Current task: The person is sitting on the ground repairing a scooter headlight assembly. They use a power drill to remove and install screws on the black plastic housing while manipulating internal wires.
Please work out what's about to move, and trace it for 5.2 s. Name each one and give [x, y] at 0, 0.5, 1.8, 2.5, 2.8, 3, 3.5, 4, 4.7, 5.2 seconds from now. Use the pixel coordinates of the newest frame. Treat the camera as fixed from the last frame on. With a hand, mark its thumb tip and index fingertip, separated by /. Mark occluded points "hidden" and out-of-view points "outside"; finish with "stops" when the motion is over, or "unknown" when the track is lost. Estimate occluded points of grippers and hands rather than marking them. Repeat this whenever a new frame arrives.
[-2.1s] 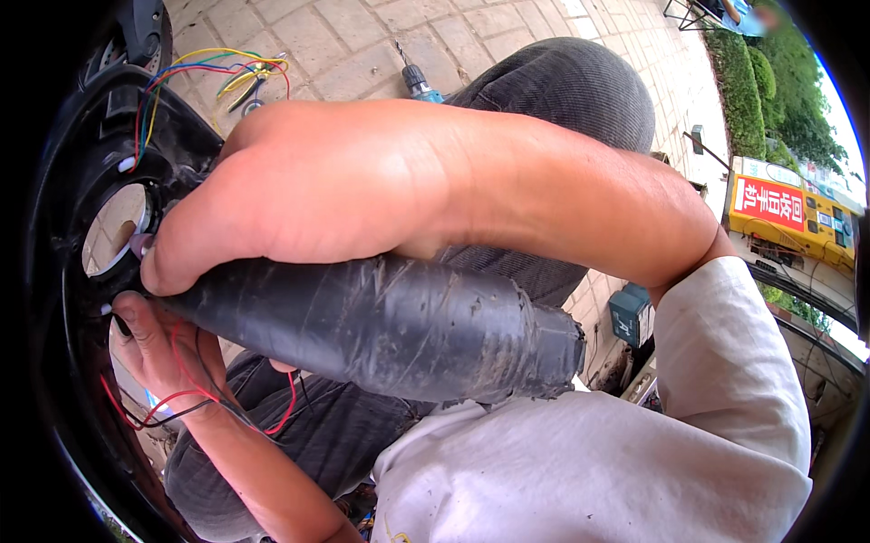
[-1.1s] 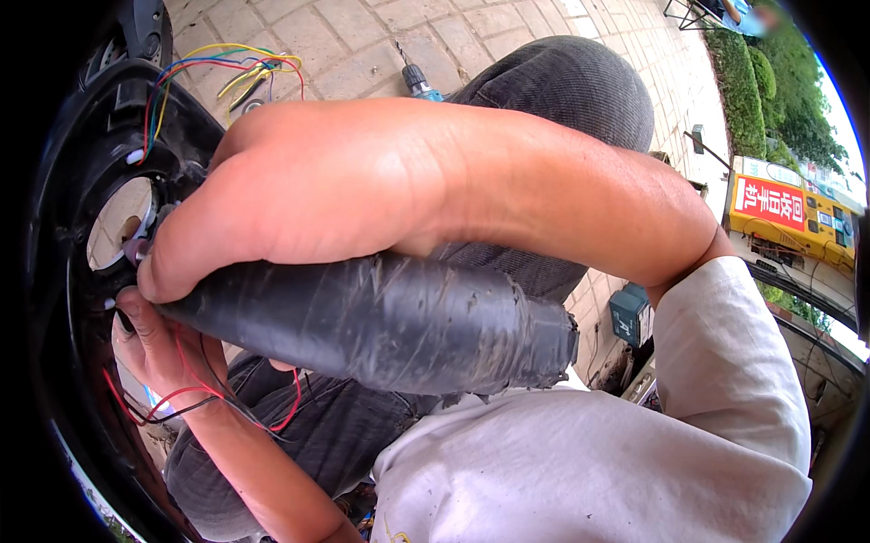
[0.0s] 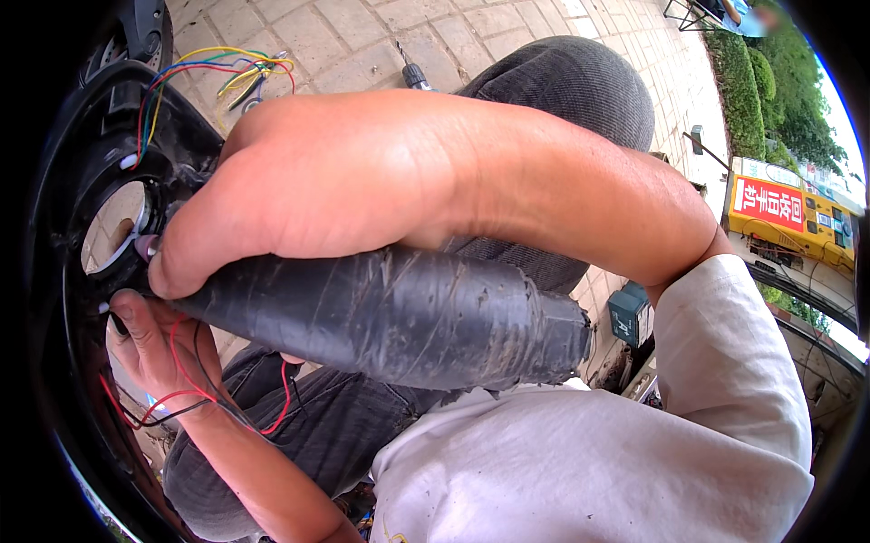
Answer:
black scooter headlight housing with wires: [113, 228] [115, 234] [111, 234] [116, 230] [115, 231] [114, 235] [112, 234] [125, 219] [165, 214] [159, 262]
tape-wrapped rotary grinder: [364, 314] [370, 317] [358, 321] [369, 304] [367, 305] [373, 304] [377, 313] [375, 299] [396, 3] outside
left hand: [115, 303]/[138, 261] [115, 309]/[137, 267] [113, 308]/[134, 264] [117, 305]/[137, 261] [118, 305]/[133, 264] [118, 308]/[134, 266] [112, 302]/[131, 258] [113, 279]/[133, 232] [137, 276]/[156, 221] [101, 291]/[122, 274]
right hand: [173, 296]/[212, 292] [162, 302]/[219, 312] [182, 302]/[209, 282] [161, 290]/[206, 301] [170, 283]/[201, 287] [174, 286]/[200, 281] [166, 303]/[214, 311] [199, 296]/[238, 281] [198, 3]/outside outside

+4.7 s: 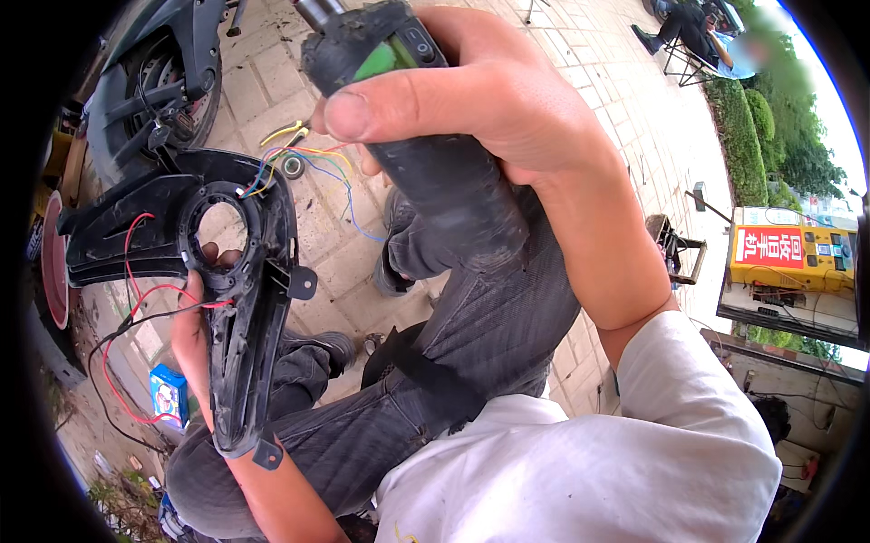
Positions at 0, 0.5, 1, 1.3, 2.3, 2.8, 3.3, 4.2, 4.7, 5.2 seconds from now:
black scooter headlight housing with wires: [222, 242] [217, 278] [222, 321] [191, 296] [104, 247] [181, 219] [198, 227] [204, 228] [205, 236] [188, 242]
tape-wrapped rotary grinder: [421, 143] [392, 58] [374, 247] [338, 250] [298, 344] [339, 303] [335, 299] [329, 295] [339, 304] [345, 326]
left hand: [189, 286]/[212, 245] [154, 287]/[184, 278] [145, 316]/[197, 290] [166, 323]/[178, 264] [139, 299]/[126, 240] [196, 276]/[174, 236] [211, 279]/[190, 240] [214, 284]/[196, 246] [214, 287]/[199, 259] [204, 291]/[182, 252]
right hand: [323, 130]/[341, 109] [321, 77]/[328, 31] [333, 327]/[263, 226] [266, 296]/[268, 243] [235, 383]/[203, 297] [234, 291]/[261, 299] [234, 285]/[245, 277] [243, 286]/[239, 265] [252, 297]/[247, 276] [235, 310]/[249, 296]

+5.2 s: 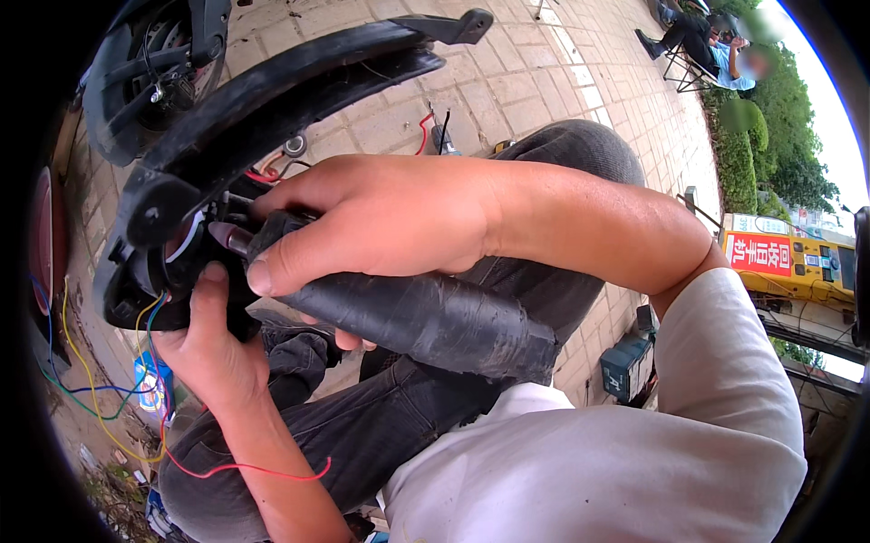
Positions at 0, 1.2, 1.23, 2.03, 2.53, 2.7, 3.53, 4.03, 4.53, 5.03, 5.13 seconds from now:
black scooter headlight housing with wires: [193, 210] [175, 210] [176, 210] [178, 210] [177, 210] [176, 210] stops
tape-wrapped rotary grinder: [387, 307] [384, 325] stops
left hand: [210, 267]/[184, 222] [193, 263]/[176, 216] [193, 263]/[177, 216] [190, 261]/[175, 216] [191, 261]/[175, 217] [192, 260]/[175, 218] [203, 268]/[175, 217] [183, 263]/[169, 218] [182, 263]/[168, 219] [184, 263]/[170, 218] [202, 272]/[173, 220]
right hand: [263, 286]/[267, 272] [242, 290]/[251, 281] [242, 290]/[252, 283] [247, 293]/[249, 279] [247, 293]/[261, 283] [251, 295]/[266, 285] [246, 297]/[263, 282] [248, 294]/[270, 287] [251, 295]/[269, 284] [264, 305]/[279, 282] [260, 304]/[280, 284]

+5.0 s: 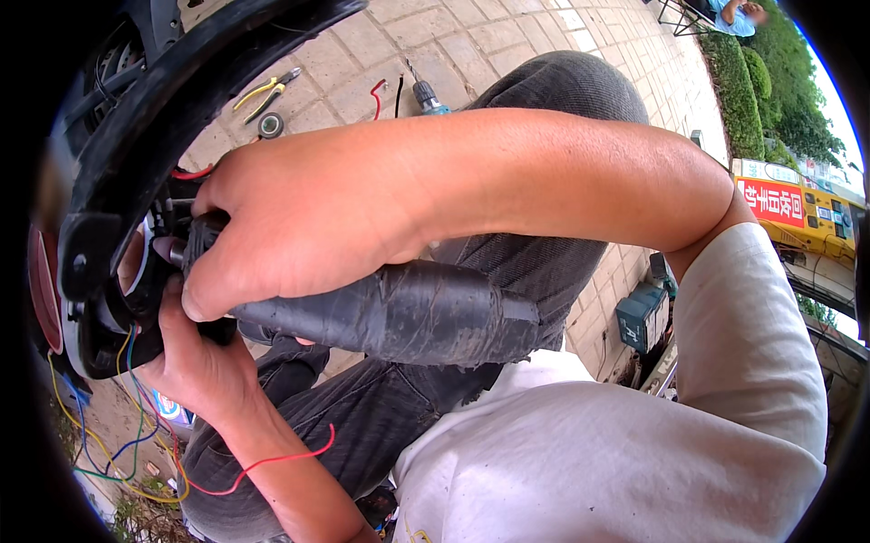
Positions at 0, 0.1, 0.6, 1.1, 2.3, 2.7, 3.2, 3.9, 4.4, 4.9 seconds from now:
left hand: [154, 278]/[136, 236] [173, 282]/[139, 238] [153, 279]/[137, 237] [164, 277]/[137, 235] [156, 281]/[136, 234] [152, 281]/[133, 233] [156, 279]/[135, 232] [169, 283]/[137, 234] stops
right hand: [216, 315]/[243, 280] [212, 313]/[243, 282] [196, 312]/[222, 275] [227, 313]/[251, 273] [214, 305]/[223, 284] [216, 321]/[229, 291] [217, 316]/[228, 290] [220, 319]/[232, 282] [222, 318]/[242, 290] [229, 318]/[251, 293]

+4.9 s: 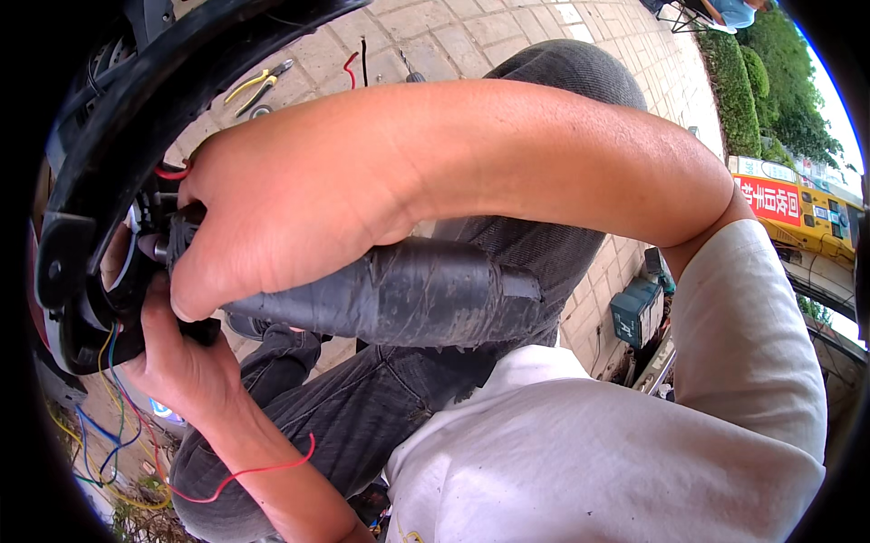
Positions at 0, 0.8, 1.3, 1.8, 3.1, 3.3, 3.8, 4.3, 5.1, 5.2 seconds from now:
black scooter headlight housing with wires: [116, 232] [116, 231] [113, 240] [113, 239] [152, 199] [175, 198] [169, 198] stops
tape-wrapped rotary grinder: [347, 291] [347, 289] [347, 289] [346, 291] [247, 221] [380, 109] [358, 138] stops
left hand: [156, 280]/[125, 227] [149, 276]/[125, 230] [154, 283]/[121, 232] [135, 280]/[117, 231] [170, 261]/[159, 222] [184, 256]/[170, 223] [181, 255]/[160, 226] [190, 259]/[168, 224] stops
right hand: [211, 314]/[236, 287] [216, 312]/[251, 287] [194, 308]/[211, 288] [202, 313]/[220, 288] [299, 219]/[296, 193] [303, 211]/[297, 192] [279, 211]/[277, 192] [275, 215]/[274, 192] stops

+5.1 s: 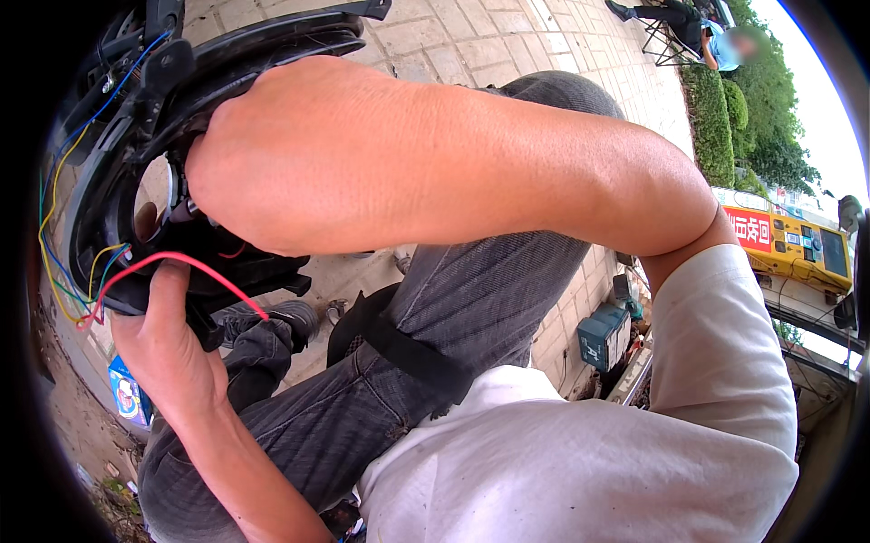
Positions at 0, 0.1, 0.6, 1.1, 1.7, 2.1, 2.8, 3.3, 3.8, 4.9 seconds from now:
black scooter headlight housing with wires: [156, 186] [156, 186] [154, 188] [154, 188] [155, 188] [153, 188] [144, 190] [142, 194] [141, 195] [120, 208]
tape-wrapped rotary grinder: [360, 149] [360, 149] [359, 151] [359, 151] [358, 154] [359, 154] [253, 236] [361, 279] [362, 282] [366, 306]
left hand: [174, 250]/[151, 211] [173, 250]/[152, 211] [173, 255]/[152, 212] [172, 254]/[152, 210] [171, 253]/[153, 211] [171, 255]/[150, 211] [165, 259]/[143, 214] [160, 257]/[142, 212] [159, 259]/[134, 213] [138, 272]/[126, 221]
right hand: [267, 220]/[267, 193] [269, 220]/[269, 193] [268, 224]/[267, 194] [271, 221]/[270, 194] [273, 224]/[272, 197] [268, 225]/[268, 198] [291, 255]/[309, 233] [209, 278]/[217, 281] [195, 274]/[219, 288] [186, 288]/[176, 286]

